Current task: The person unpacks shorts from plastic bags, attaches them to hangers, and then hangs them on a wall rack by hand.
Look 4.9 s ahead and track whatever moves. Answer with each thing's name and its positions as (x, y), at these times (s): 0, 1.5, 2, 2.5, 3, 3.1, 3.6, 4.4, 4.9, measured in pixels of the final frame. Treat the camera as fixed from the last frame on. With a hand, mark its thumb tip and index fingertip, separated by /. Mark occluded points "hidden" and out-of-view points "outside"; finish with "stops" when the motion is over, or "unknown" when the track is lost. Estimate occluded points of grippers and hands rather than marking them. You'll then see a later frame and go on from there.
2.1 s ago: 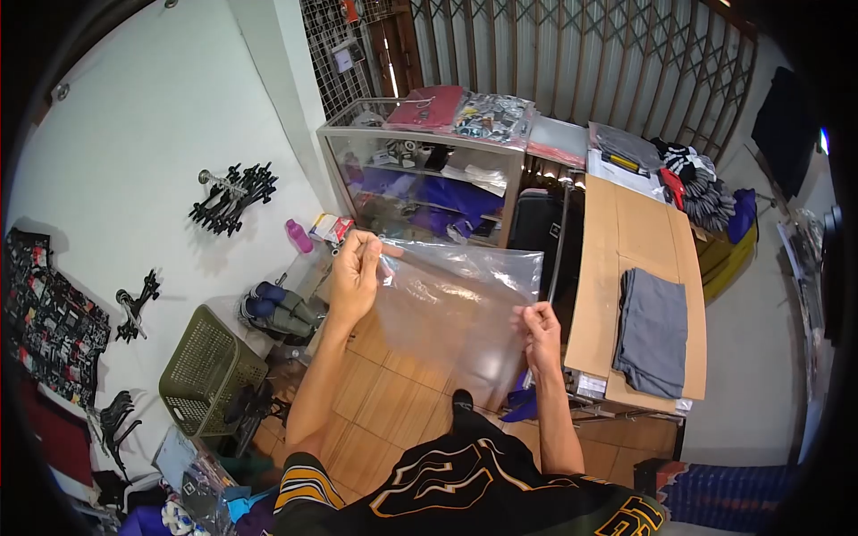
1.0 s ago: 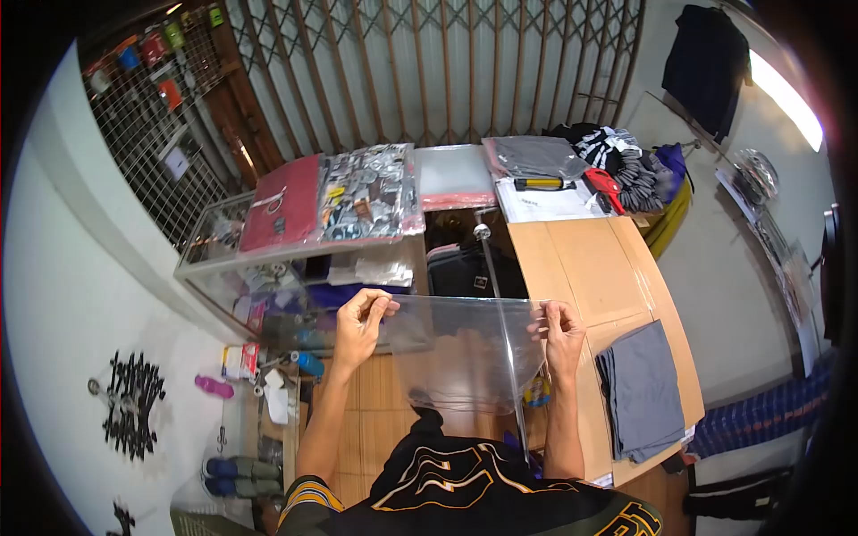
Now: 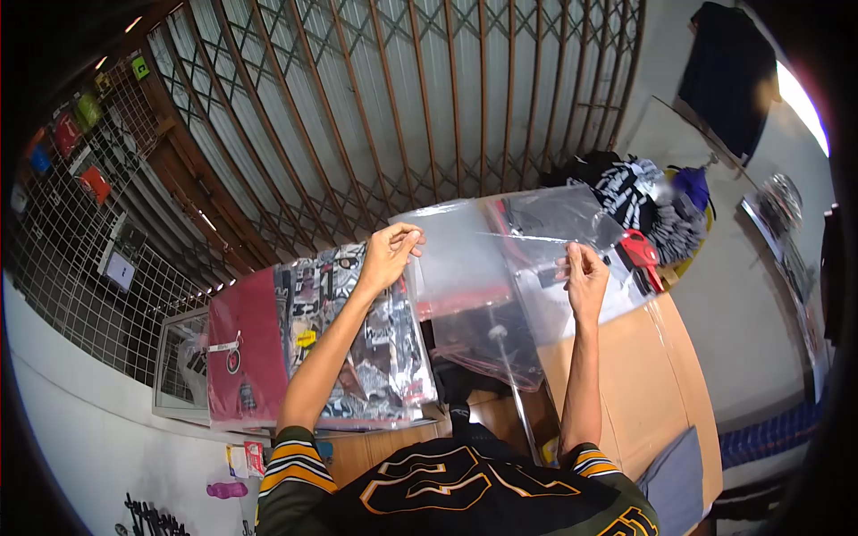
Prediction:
clear plastic bag: (491, 297) (448, 255) (450, 253) (452, 261) stops
left hand: (417, 232)/(420, 233) (456, 328)/(448, 297) (473, 324)/(468, 292) (416, 482)/(421, 460) outside/(469, 515) outside/(490, 531) outside outside outside
right hand: (574, 245)/(565, 247) (463, 279)/(471, 259) (470, 316)/(479, 297) (476, 458)/(483, 450) (495, 529)/(503, 521) outside outside outside (696, 527)/(699, 518)

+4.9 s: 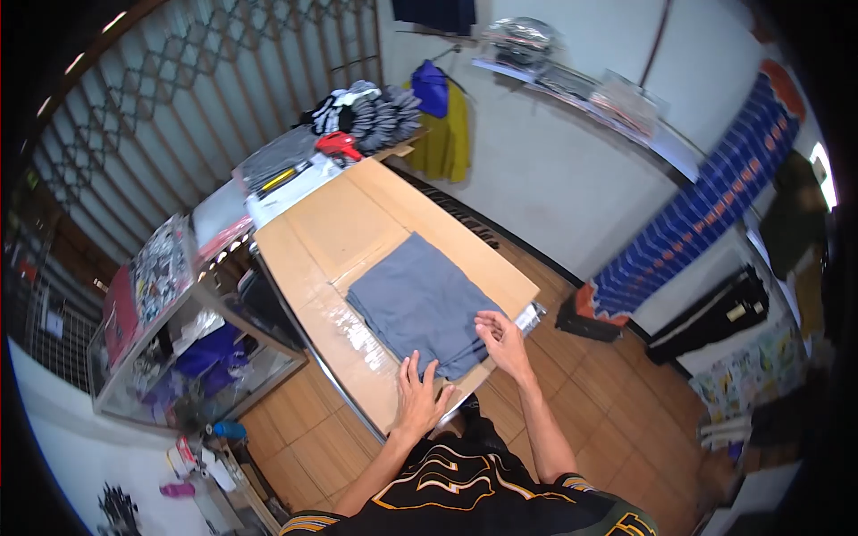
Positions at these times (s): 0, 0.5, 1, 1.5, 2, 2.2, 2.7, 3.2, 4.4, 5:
grey shorts: (424, 306) (421, 312) (413, 318) (394, 289) (391, 292) (389, 289) (384, 285) (405, 311) (389, 266) (389, 266)
left hand: (452, 388)/(434, 363) (454, 359)/(433, 347) (445, 343)/(411, 343) (372, 291)/(352, 283) (351, 278)/(332, 281) (351, 277)/(338, 276) (403, 302)/(396, 287) (452, 368)/(455, 356) outside outside
right hand: (480, 327)/(480, 315) (422, 269)/(416, 255) (415, 271)/(410, 259) (436, 309)/(428, 280) (432, 309)/(427, 282) (429, 306)/(424, 279) (447, 257)/(446, 251) (480, 298)/(475, 290) (471, 451)/(471, 451) (365, 498)/(366, 494)

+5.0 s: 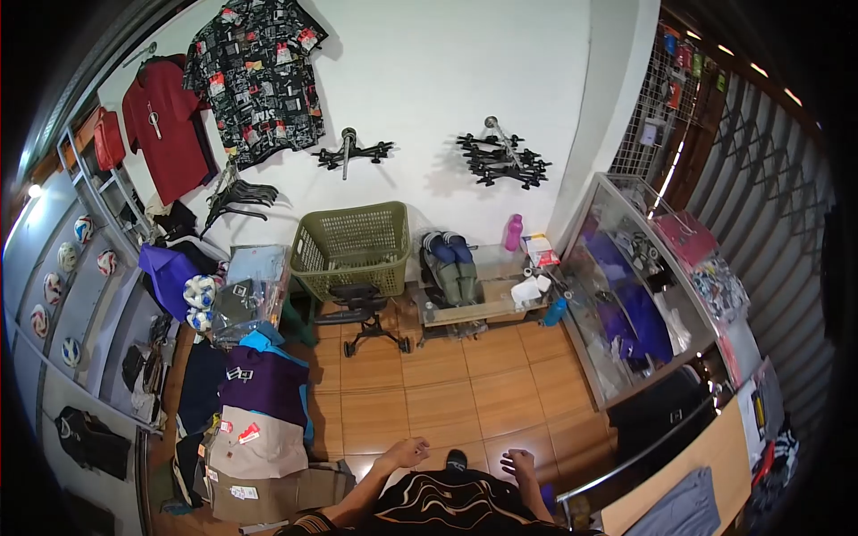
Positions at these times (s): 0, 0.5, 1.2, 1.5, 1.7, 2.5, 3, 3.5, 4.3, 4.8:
black clip hanger: hidden hidden (508, 174) (508, 174) (508, 174) (510, 174) (528, 311) (486, 485) outside outside
left hand: (429, 454)/(427, 445) (443, 369)/(443, 365) (475, 183)/(473, 185) (475, 174)/(475, 182) (473, 174)/(474, 182) (479, 167)/(482, 172) (488, 274)/(488, 282) (508, 419)/(500, 425) (597, 505)/(599, 498) (639, 497)/(641, 491)
right hand: (510, 451)/(510, 451) (509, 360)/(507, 361) (528, 198)/(525, 200) (526, 185)/(523, 187) (525, 184)/(521, 185) (532, 179)/(530, 180) (549, 380)/(537, 384) outside outside outside

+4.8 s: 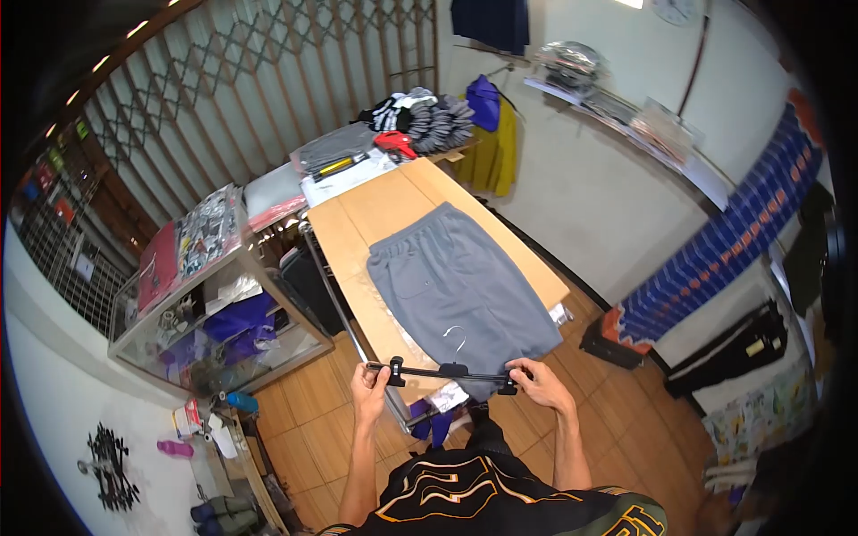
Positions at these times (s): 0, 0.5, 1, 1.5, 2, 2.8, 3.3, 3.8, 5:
black clip hanger: (452, 374) (468, 227) (458, 185) (408, 178) (404, 196) (403, 219) stops
left hand: (387, 367)/(380, 365) (433, 271)/(419, 265) (452, 213)/(425, 208) (459, 221)/(441, 210) (456, 224)/(438, 212) (443, 222)/(418, 216) (380, 250)/(370, 263) (376, 250)/(375, 258) (370, 254)/(367, 259)
right hand: (512, 371)/(509, 367) (519, 243)/(515, 242) (502, 205)/(497, 205) (452, 184)/(448, 185) (446, 198)/(442, 200) (439, 197)/(436, 198) (368, 227)/(370, 225) (360, 226)/(369, 235) (368, 225)/(372, 227)

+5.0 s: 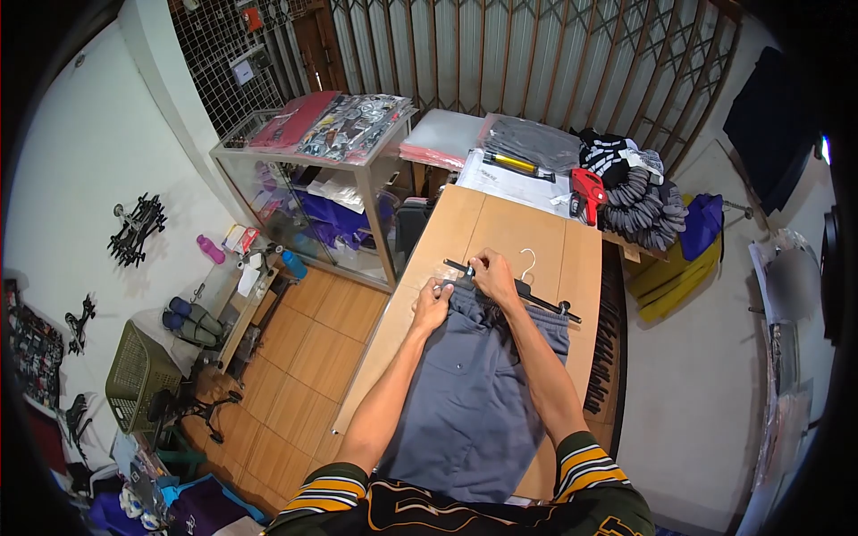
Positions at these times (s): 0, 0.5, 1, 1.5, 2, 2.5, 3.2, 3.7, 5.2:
grey shorts: (472, 394) (471, 394) (470, 394) (465, 393) (465, 391) (467, 399) (434, 479) outside hidden
black clip hanger: (516, 291) (516, 292) (512, 301) (513, 300) (509, 301) (505, 299) (474, 435) outside hidden
left hand: (451, 286)/(446, 286) (449, 285)/(446, 283) (446, 285)/(438, 280) (459, 297)/(443, 278) (450, 292)/(435, 280) (450, 295)/(449, 289) (385, 429)/(387, 416) outside unknown
right hand: (475, 259)/(478, 262) (472, 261)/(475, 263) (467, 267)/(472, 270) (469, 264)/(474, 269) (465, 267)/(470, 269) (564, 305)/(587, 302) (527, 495)/(552, 474) outside unknown

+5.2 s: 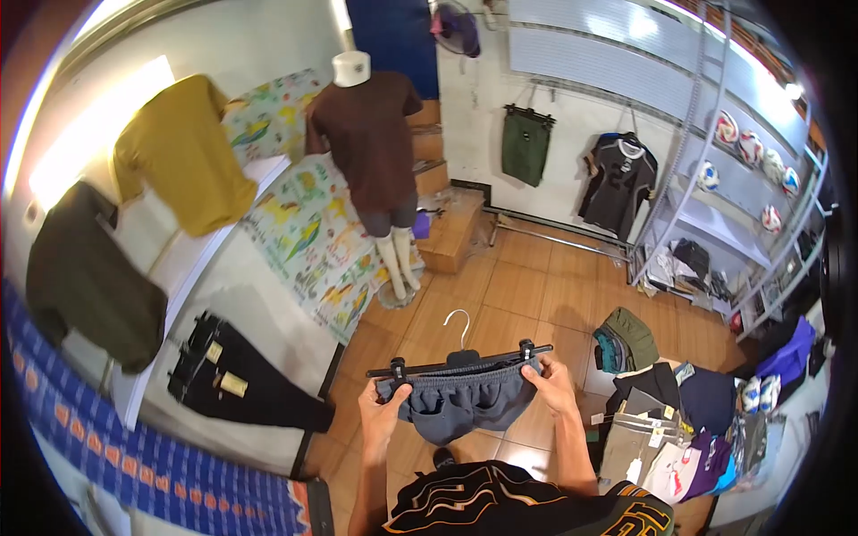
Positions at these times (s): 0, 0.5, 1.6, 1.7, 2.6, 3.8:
grey shorts: (463, 402) (498, 307) (517, 171) (517, 166) (525, 148) (524, 152)
black clip hanger: (463, 362) (505, 281) (523, 159) (524, 156) (526, 143) (530, 134)
left hand: (407, 385)/(399, 378) (460, 260)/(459, 261) (493, 129)/(491, 133) (495, 126)/(493, 131) (507, 121)/(504, 123) (451, 217)/(447, 222)
right hand: (522, 368)/(523, 361) (548, 283)/(551, 282) (546, 149)/(548, 151) (545, 143)/(548, 146) (545, 132)/(547, 135) (516, 275)/(517, 279)

